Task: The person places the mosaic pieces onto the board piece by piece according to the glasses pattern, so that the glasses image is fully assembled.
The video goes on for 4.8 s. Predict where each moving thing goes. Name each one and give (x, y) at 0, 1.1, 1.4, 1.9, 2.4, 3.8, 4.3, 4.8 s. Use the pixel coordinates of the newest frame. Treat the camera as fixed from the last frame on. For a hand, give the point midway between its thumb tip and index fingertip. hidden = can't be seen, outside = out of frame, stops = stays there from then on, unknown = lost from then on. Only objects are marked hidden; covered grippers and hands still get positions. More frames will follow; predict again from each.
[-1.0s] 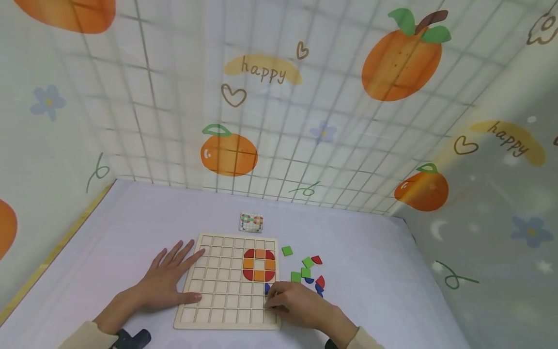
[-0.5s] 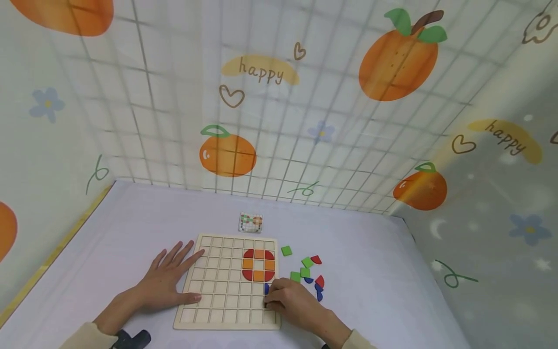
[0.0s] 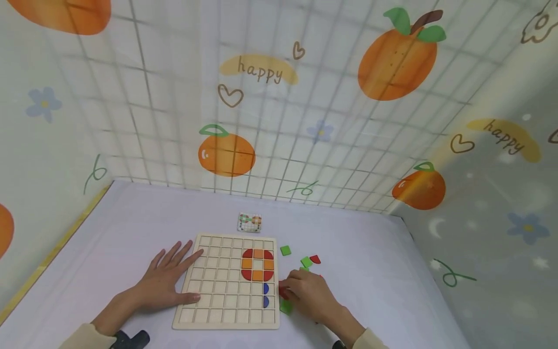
blue semicircle tile: hidden (311, 280) (310, 281) (268, 307) (255, 320) stops
right hand: (280, 289) (308, 280) (308, 283) (268, 306) (252, 319) (252, 316) (266, 301) (276, 307)

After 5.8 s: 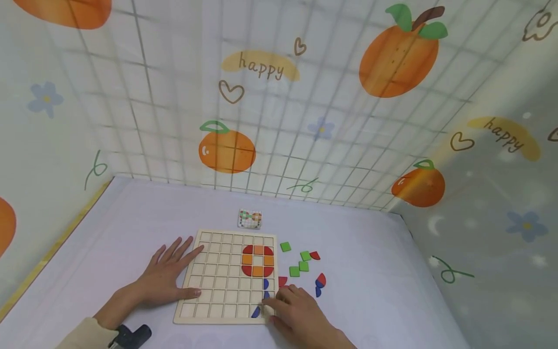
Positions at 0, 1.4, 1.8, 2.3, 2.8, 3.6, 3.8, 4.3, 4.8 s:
green square tile: (294, 271) (241, 259) (234, 259) stops
green square tile: (285, 247) (285, 247) (285, 247) (285, 247) (285, 249) (285, 252) (283, 252) (287, 249) (252, 244)
right hand: (263, 311) (240, 260) (232, 261) (236, 260) (266, 256) (283, 255) (281, 252) (282, 249) (248, 248)

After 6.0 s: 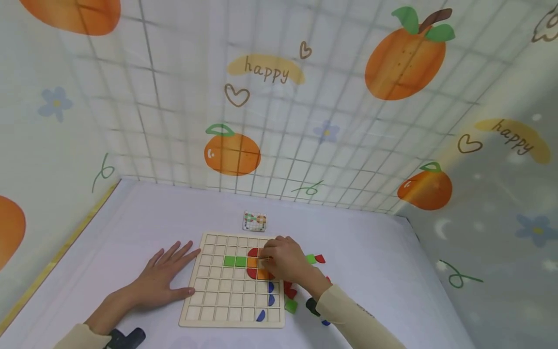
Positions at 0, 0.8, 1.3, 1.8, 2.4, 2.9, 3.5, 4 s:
red quarter-circle tile: (288, 285) (289, 287) (275, 257) (245, 244) (230, 250) stops
right hand: (259, 260) (284, 289) (270, 259) (242, 244) (229, 251) (243, 243) (302, 260) (298, 273)

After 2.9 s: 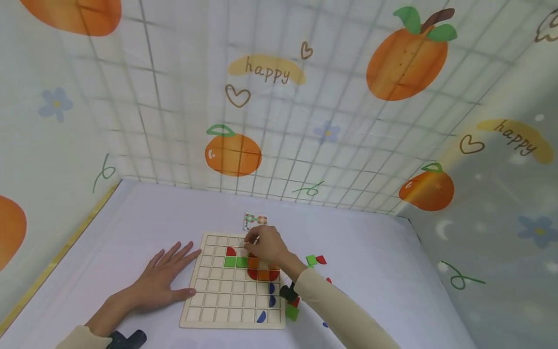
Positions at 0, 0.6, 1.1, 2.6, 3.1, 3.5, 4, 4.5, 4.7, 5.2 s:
green square tile: (310, 271) (310, 271) (306, 274) (221, 250) stops
red quarter-circle tile: (321, 260) (321, 260) (321, 260) (321, 260) (321, 260) (321, 260) (321, 259) (296, 245) (268, 243) (213, 248)
right hand: (244, 244) (303, 261) (299, 274) (218, 251) (254, 246) (293, 251) (317, 263) (289, 248) (260, 246) (214, 245)

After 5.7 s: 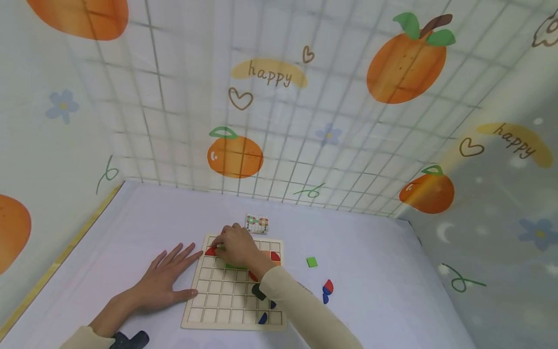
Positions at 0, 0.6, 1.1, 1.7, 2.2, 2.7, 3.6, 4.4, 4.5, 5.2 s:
green square tile: (311, 262) (311, 262) (310, 262) (304, 259) (257, 254) (221, 257) (207, 261) stops
right hand: (212, 249) (255, 250) (298, 262) (301, 261) (256, 256) (218, 260) (206, 264) (262, 268) (270, 274) (290, 305)

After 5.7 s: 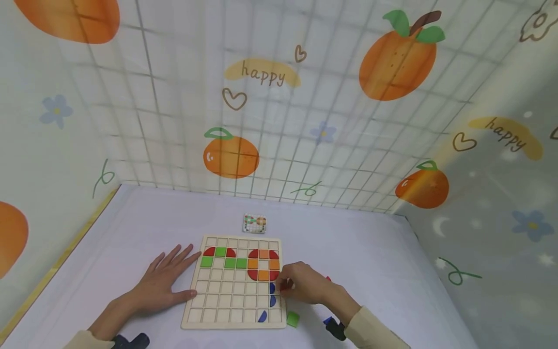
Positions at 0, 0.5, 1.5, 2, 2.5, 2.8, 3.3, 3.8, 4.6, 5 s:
red quarter-circle tile: (282, 287) (233, 270) (204, 273) stops
right hand: (276, 292) (230, 272) (203, 273) (202, 274) (202, 279) (202, 276) (204, 276) (260, 269) (295, 305) (283, 320)

